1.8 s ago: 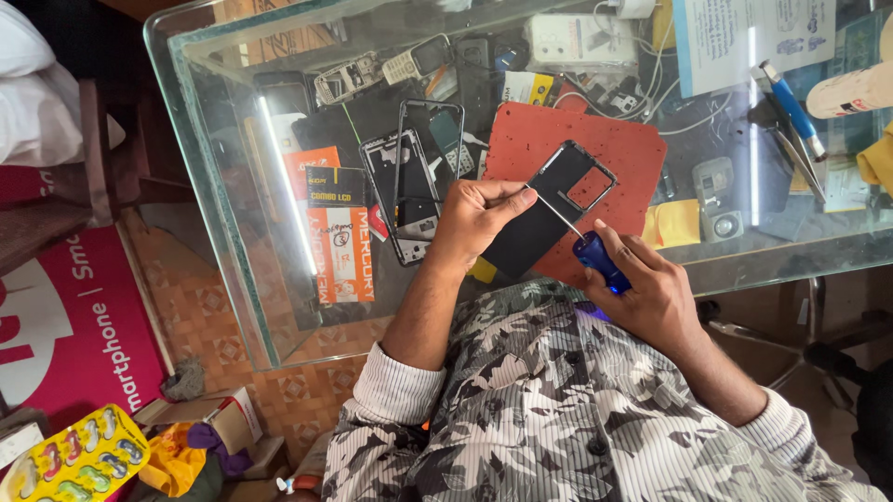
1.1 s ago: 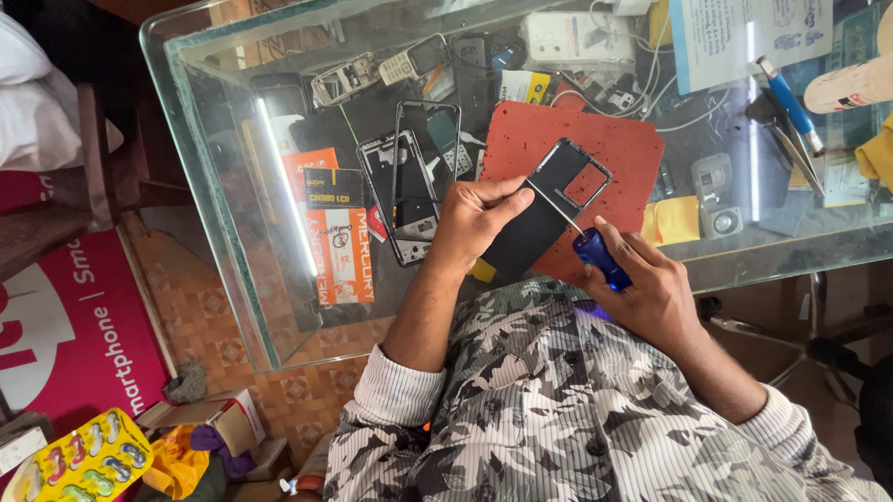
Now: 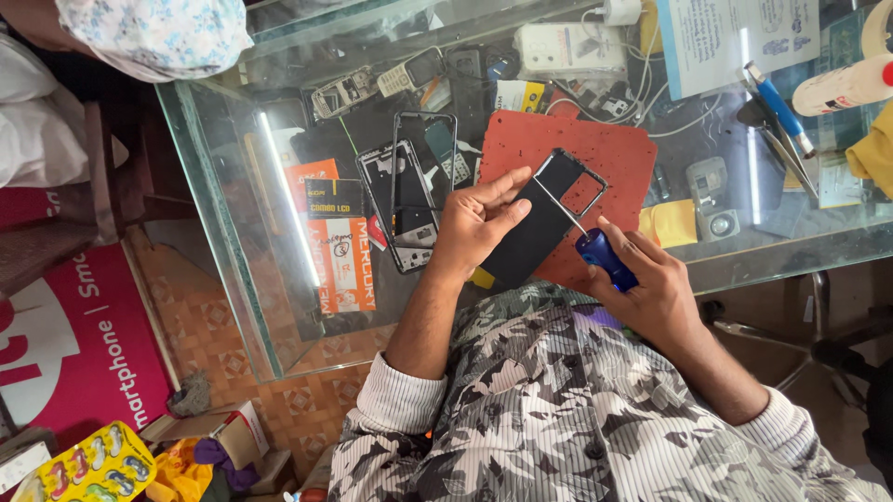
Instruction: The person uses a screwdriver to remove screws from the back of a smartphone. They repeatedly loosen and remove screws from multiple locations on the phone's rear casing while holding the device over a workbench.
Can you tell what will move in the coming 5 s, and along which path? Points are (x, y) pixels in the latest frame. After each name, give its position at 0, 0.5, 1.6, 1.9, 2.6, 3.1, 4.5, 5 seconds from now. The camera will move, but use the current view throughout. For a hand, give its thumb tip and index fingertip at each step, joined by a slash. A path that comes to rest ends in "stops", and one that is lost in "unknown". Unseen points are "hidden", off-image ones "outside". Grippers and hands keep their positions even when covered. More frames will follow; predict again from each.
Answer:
black phone back cover: (537, 220) (543, 235) (547, 232) stops
left hand: (525, 205)/(524, 171) (542, 206)/(550, 188) (544, 197)/(547, 207) (546, 197)/(548, 211) (547, 199)/(553, 207) (549, 202)/(552, 213) (549, 199)/(550, 198) (548, 196)/(551, 194)
right hand: (597, 271)/(603, 218) (591, 273)/(594, 219) (609, 266)/(611, 215) (610, 265)/(613, 214) stops

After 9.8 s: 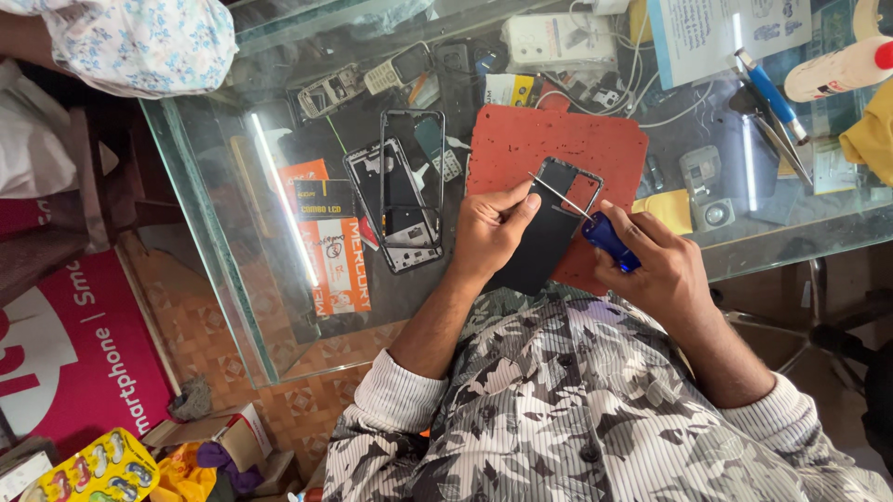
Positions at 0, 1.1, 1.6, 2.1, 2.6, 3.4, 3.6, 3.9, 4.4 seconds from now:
black phone back cover: (546, 226) (545, 227) (546, 228) (543, 227) (519, 207) (513, 189) stops
blue-handled electric screwdriver: (601, 231) (600, 230) (600, 232) (606, 224) (624, 214) (577, 232) (570, 236) stops
left hand: (536, 197)/(540, 177) (534, 201)/(536, 176) (532, 200)/(534, 176) (534, 191)/(538, 193) (477, 175)/(489, 194) (514, 188)/(500, 156) (523, 181)/(519, 150) (528, 180)/(529, 145) (526, 185)/(530, 146)
right hand: (603, 253)/(607, 201) (603, 251)/(606, 201) (604, 250)/(606, 201) (605, 244)/(612, 195) (619, 232)/(633, 183) (573, 254)/(588, 205) (567, 259)/(580, 206) stops

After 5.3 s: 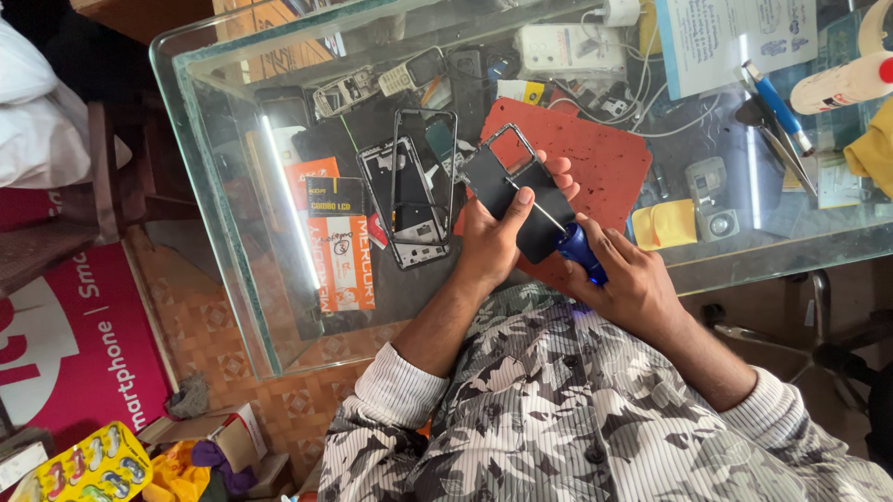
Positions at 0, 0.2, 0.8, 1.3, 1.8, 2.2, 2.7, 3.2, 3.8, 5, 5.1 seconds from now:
left hand: (532, 191)/(541, 155) (533, 190)/(545, 154) (531, 189)/(536, 154) (527, 190)/(532, 156) (528, 191)/(535, 158) (528, 192)/(534, 158) (527, 189)/(534, 158) (526, 186)/(533, 158) (546, 199)/(539, 159) (540, 192)/(528, 169) (540, 191)/(528, 168)

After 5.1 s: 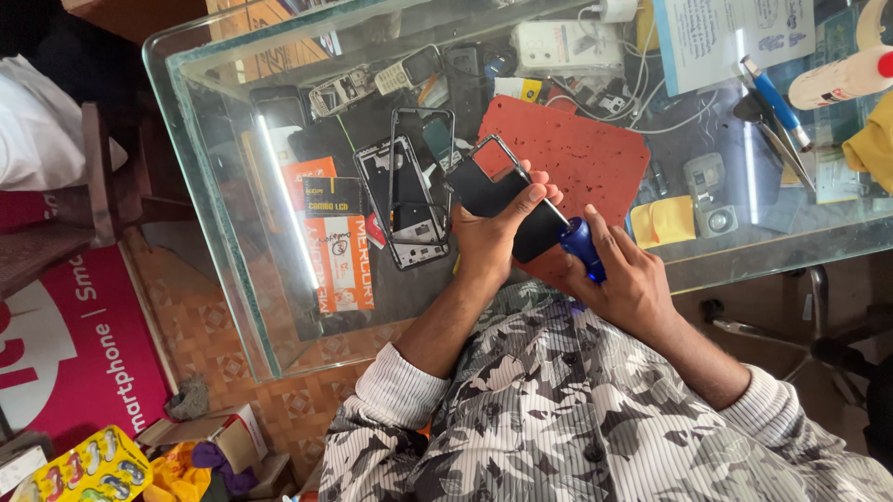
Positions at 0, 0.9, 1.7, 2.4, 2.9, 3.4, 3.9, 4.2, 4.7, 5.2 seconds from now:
blue-handled electric screwdriver: (578, 238) (591, 232) (607, 254) (610, 251) (623, 234) (557, 235) (531, 263) (534, 275) (545, 274) (552, 288)
metal tweezers: (788, 155) (788, 155) (788, 155) (788, 155) (788, 155) (788, 155) (743, 164) (650, 208) (631, 221) (647, 226)
left hand: (538, 189)/(526, 166) (504, 181)/(507, 154) (494, 171)/(482, 141) (493, 176)/(483, 147) (504, 175)/(494, 142) (567, 200)/(581, 192) (539, 225)/(557, 241) (551, 241)/(560, 263) (571, 259)/(571, 272) (581, 267)/(579, 286)
right hand: (571, 260)/(591, 206) (585, 255)/(599, 208) (609, 275)/(614, 225) (612, 278)/(612, 226) (621, 254)/(628, 209) (618, 257)/(613, 225) (735, 184)/(750, 175) (652, 220)/(643, 196) (628, 229)/(620, 225) (645, 229)/(641, 234)

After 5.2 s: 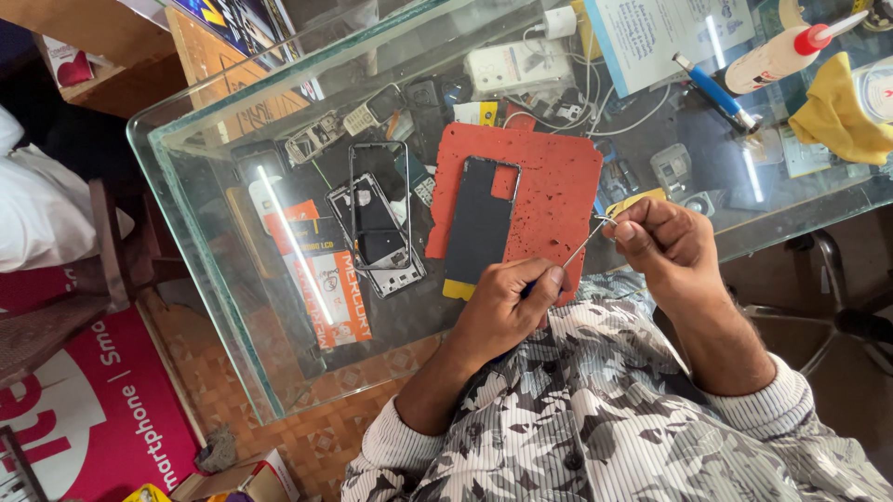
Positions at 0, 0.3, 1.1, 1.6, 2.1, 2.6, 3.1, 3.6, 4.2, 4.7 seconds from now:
black phone back cover: (481, 222) (481, 222) (481, 222) (481, 222) (481, 222) (486, 214) (499, 222) (490, 235) (523, 256) (524, 256)
blue-handled electric screwdriver: (534, 296) (535, 304) (495, 298) (508, 271) (543, 209) (585, 206) (597, 211) (587, 231) (572, 242) (574, 241)
metal tweezers: (614, 223) (625, 226) (674, 201) (690, 163) (708, 123) stops
left hand: (558, 271)/(562, 291) (562, 276)/(569, 301) (503, 262)/(519, 282) (507, 232)/(529, 248) (541, 215)/(510, 165) (521, 205)/(455, 168) (469, 177)/(472, 208) (494, 209)/(450, 151) (522, 200)/(515, 166) (529, 205)/(516, 176)
right hand: (619, 226)/(617, 231) (631, 228)/(625, 236) (682, 166)/(673, 168) (675, 122)/(685, 122) (564, 229)/(553, 181) (584, 213)/(582, 197) (593, 225)/(591, 201) (588, 260)/(584, 203) (572, 266)/(575, 201) (574, 264)/(578, 202)

